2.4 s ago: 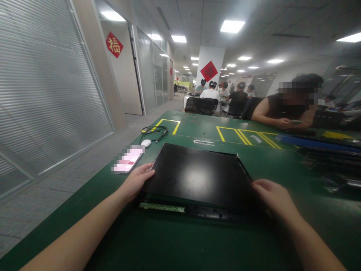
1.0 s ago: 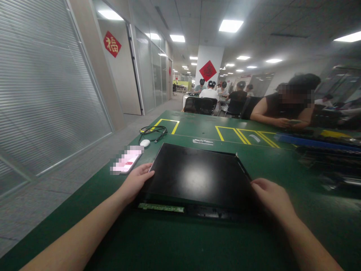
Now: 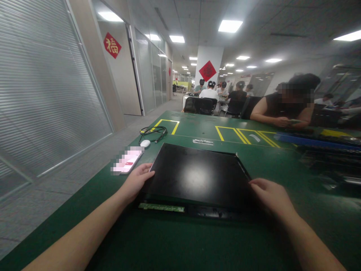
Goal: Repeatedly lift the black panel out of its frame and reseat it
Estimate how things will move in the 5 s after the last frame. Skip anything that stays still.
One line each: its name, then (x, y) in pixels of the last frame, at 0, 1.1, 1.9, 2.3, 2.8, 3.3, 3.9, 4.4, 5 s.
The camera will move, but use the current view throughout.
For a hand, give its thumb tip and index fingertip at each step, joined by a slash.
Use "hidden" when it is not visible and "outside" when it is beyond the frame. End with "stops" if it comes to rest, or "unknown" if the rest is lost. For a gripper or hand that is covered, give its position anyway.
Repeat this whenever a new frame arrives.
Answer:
left hand: (159, 173)/(157, 166) (157, 173)/(156, 167) (155, 171)/(154, 165) (154, 174)/(154, 170) (156, 177)/(156, 173) (156, 178)/(156, 174) (155, 196)/(162, 177) (155, 200)/(167, 182) (158, 198)/(167, 187)

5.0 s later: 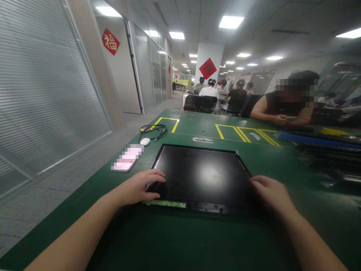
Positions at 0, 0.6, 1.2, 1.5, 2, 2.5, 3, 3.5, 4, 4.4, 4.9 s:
left hand: (159, 195)/(167, 184) (154, 174)/(157, 169) (150, 173)/(157, 169) (150, 173)/(157, 169) (151, 172)/(152, 170) (151, 170)/(156, 168) (151, 165)/(153, 160) (153, 167)/(154, 158) (158, 165)/(157, 158) (161, 174)/(159, 160) (160, 172)/(160, 159)

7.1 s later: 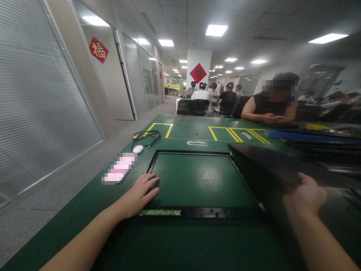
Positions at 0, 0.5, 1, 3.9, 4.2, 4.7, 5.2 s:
flat black panel: (279, 166) (277, 165) (275, 164) (206, 167) (197, 168) (184, 166) (180, 164)
left hand: (159, 189)/(161, 180) (158, 189)/(161, 180) (157, 190)/(160, 180) (137, 166)/(150, 163) (136, 170)/(138, 163) (131, 172)/(134, 158) (130, 170)/(133, 154)

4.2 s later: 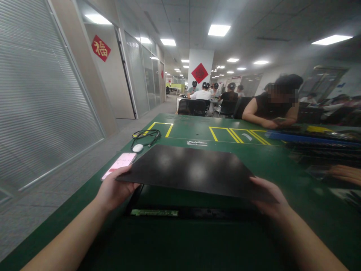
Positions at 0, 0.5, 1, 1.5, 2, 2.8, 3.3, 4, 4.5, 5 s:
flat black panel: (196, 168) (183, 166) (180, 164) (183, 165) (187, 167) (190, 169) (191, 170) stops
left hand: (135, 169)/(137, 162) (130, 170)/(134, 156) (128, 169)/(132, 153) (135, 170)/(140, 158) (140, 172)/(144, 160) (146, 174)/(150, 162) (147, 175)/(150, 165) (149, 175)/(152, 164) (149, 175)/(152, 166) (148, 172)/(149, 168)
right hand: (247, 180)/(244, 175) (241, 184)/(235, 175) (243, 180)/(239, 173) (246, 180)/(243, 174) (248, 180)/(246, 175) (251, 180)/(248, 177) stops

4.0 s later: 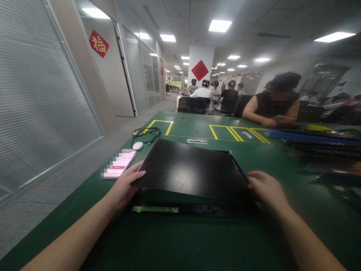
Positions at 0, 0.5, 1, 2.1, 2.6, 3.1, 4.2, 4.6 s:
left hand: (149, 172)/(152, 162) (149, 173)/(152, 163) (148, 170)/(149, 165) (150, 172)/(151, 166) (151, 173)/(153, 166) (153, 175)/(153, 166) (152, 178)/(150, 169) (152, 181)/(150, 173)
right hand: (250, 179)/(247, 176) (250, 179)/(247, 176) (251, 179)/(247, 177) (250, 178)/(247, 178) (247, 179)/(244, 178) (247, 184)/(241, 179) (246, 186)/(241, 179) (247, 188)/(241, 179)

